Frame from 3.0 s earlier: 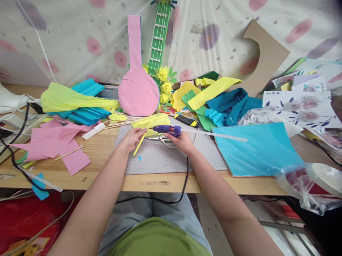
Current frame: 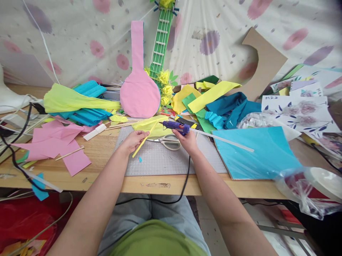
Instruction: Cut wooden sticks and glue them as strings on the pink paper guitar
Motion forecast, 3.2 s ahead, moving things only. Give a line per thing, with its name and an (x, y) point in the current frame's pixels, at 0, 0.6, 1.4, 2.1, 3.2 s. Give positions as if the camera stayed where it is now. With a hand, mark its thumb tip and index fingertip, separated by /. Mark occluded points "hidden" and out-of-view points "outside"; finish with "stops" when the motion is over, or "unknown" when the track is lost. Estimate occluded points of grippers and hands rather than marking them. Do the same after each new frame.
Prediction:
purple hot glue gun: (176, 126) (172, 131) (161, 137) (160, 137) (158, 142)
left hand: (152, 133)/(144, 137) (148, 130)/(143, 134) (145, 127)/(143, 131) stops
right hand: (173, 131)/(174, 132) (169, 136)/(169, 135) (159, 143)/(159, 140) (159, 143)/(159, 140) (157, 148)/(157, 143)

